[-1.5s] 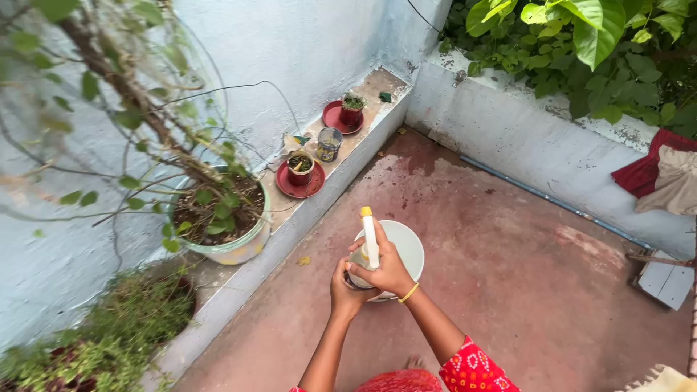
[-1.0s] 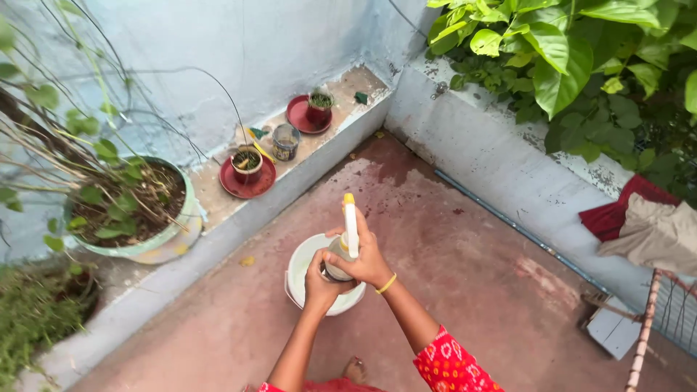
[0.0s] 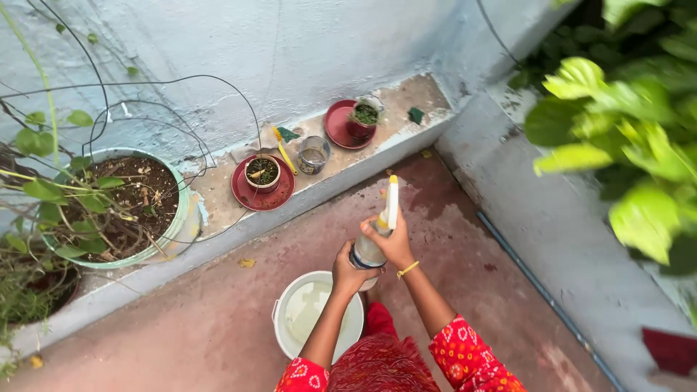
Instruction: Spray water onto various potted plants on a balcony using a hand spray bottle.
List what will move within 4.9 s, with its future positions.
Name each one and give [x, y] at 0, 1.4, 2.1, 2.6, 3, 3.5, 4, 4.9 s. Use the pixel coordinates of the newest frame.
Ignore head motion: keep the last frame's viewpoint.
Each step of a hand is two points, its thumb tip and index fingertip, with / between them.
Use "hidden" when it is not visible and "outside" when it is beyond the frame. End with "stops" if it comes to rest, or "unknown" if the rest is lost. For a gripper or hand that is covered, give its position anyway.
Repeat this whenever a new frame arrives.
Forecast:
clear spray bottle with white and yellow nozzle: [374, 238] [381, 167] [381, 162] [384, 156] [387, 154] [386, 156] [355, 184] [313, 204]
left hand: [383, 271]/[363, 246] [393, 179]/[376, 179] [393, 172]/[376, 173] [396, 165]/[379, 167] [398, 163]/[381, 166] [398, 167]/[381, 168] [371, 192]/[355, 194] [330, 209]/[313, 216]
right hand: [363, 227]/[382, 191] [369, 144]/[373, 137] [368, 138]/[372, 133] [371, 131]/[375, 128] [373, 129]/[376, 126] [373, 132]/[375, 130] [332, 175]/[327, 155] [287, 194]/[282, 182]

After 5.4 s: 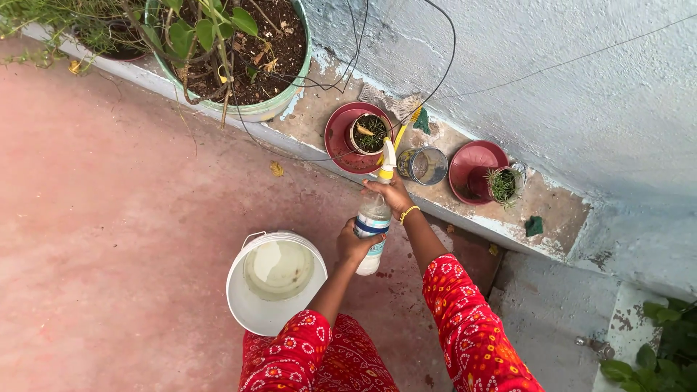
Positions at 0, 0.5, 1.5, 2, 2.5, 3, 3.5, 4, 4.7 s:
clear spray bottle with white and yellow nozzle: [375, 215] [377, 218] [376, 227] [379, 223] [347, 221] [215, 189] [193, 210] [138, 175] [61, 113]
left hand: [383, 237]/[364, 220] [386, 240]/[366, 225] [385, 250]/[366, 235] [389, 245]/[369, 229] [353, 250]/[338, 223] [219, 222]/[203, 189] [200, 244]/[195, 214] [130, 213]/[137, 177] [58, 161]/[91, 113]
right hand: [365, 184]/[374, 168] [369, 187]/[374, 170] [369, 197]/[377, 179] [373, 190]/[381, 175] [336, 195]/[348, 175] [199, 155]/[214, 142] [165, 172]/[194, 136] [121, 126]/[165, 102] [16, 42]/[78, 14]

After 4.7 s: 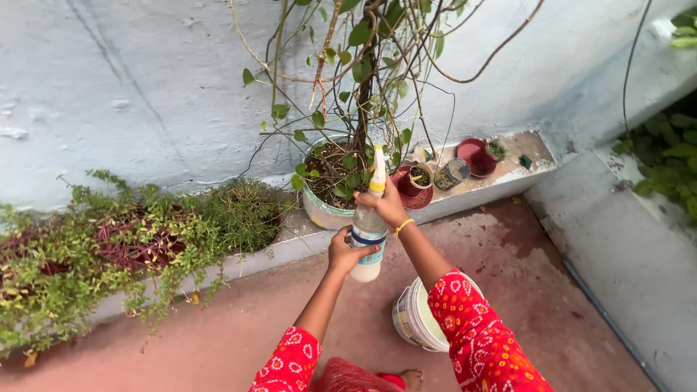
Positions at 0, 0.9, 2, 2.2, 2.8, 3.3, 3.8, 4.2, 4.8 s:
clear spray bottle with white and yellow nozzle: [370, 222] [369, 211] [376, 185] [379, 177] [397, 156] [399, 139] [402, 100] [411, 71] [431, 22]
left hand: [377, 248]/[359, 227] [378, 241]/[358, 218] [384, 217]/[361, 189] [386, 211]/[361, 184] [403, 194]/[375, 163] [406, 180]/[379, 151] [408, 152]/[377, 117] [414, 129]/[377, 92] [435, 95]/[390, 46]
right hand: [358, 196]/[368, 171] [357, 184]/[368, 156] [362, 152]/[378, 120] [366, 145]/[382, 111] [385, 118]/[403, 81] [387, 94]/[407, 59] [390, 45]/outside outside outside

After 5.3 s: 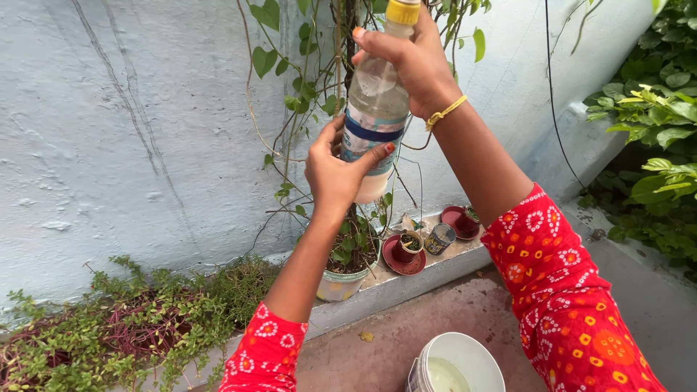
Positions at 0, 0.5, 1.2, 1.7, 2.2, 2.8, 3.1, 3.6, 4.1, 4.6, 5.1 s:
clear spray bottle with white and yellow nozzle: [378, 101] [415, 113] [555, 152] [521, 212] [476, 233] [412, 225] [369, 222] [332, 230] [343, 248] [348, 274] [345, 290]
left hand: [391, 148]/[349, 117] [422, 167]/[367, 123] [546, 216]/[485, 151] [528, 270]/[465, 216] [489, 281]/[433, 242] [419, 268]/[379, 234] [377, 264]/[341, 230] [333, 268]/[310, 241] [346, 280]/[326, 259] [352, 298]/[337, 280] [350, 312]/[335, 298]
right hand: [361, 40]/[379, 11] [410, 37]/outside [602, 69]/[619, 11] [534, 150]/[542, 111] [473, 176]/[478, 147] [409, 170]/[421, 146] [361, 172]/[377, 144] [320, 184]/[338, 169] [333, 212]/[346, 198] [343, 246]/[354, 228] [341, 263]/[350, 248]

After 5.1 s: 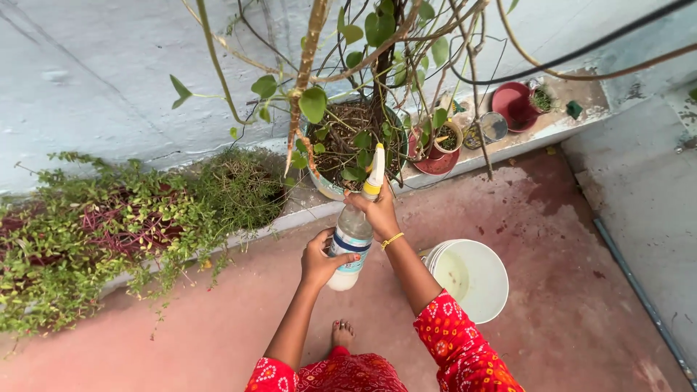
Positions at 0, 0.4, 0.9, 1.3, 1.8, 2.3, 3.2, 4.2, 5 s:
clear spray bottle with white and yellow nozzle: [354, 229] [349, 236] [330, 240] [290, 255] [238, 273] [203, 261] [198, 262] [191, 260] [191, 266]
left hand: [358, 257]/[341, 232] [354, 264]/[336, 239] [337, 268]/[317, 246] [303, 283]/[282, 262] [258, 290]/[232, 274] [216, 275]/[187, 241] [204, 274]/[188, 238] [201, 270]/[184, 235] [199, 278]/[181, 242]
right hand: [350, 196]/[365, 170] [344, 203]/[357, 178] [321, 206]/[332, 182] [267, 233]/[277, 199] [210, 256]/[232, 221] [190, 236]/[215, 215] [197, 228]/[221, 218] [194, 225]/[217, 217] [192, 230]/[215, 221]

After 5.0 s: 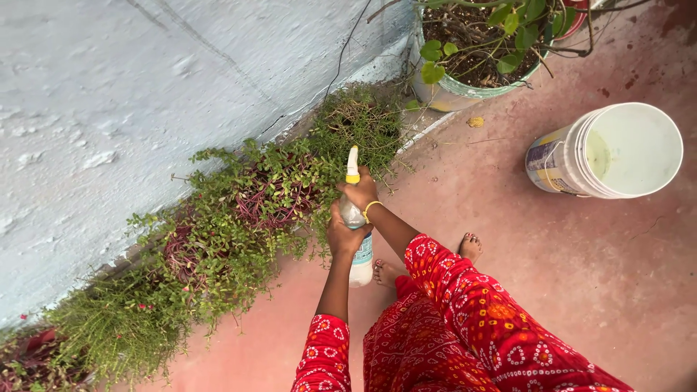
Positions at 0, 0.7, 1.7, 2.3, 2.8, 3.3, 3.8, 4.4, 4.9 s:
clear spray bottle with white and yellow nozzle: [355, 219] [357, 222] [301, 279] [286, 279] [267, 288] stops
left hand: [372, 227]/[338, 199] [373, 231]/[338, 204] [315, 282]/[271, 273] [299, 285]/[263, 267] [279, 299]/[248, 274] stops
right hand: [340, 185]/[353, 170] [339, 191]/[352, 174] [273, 256]/[275, 234] [265, 252]/[273, 228] [249, 256]/[265, 237] stops

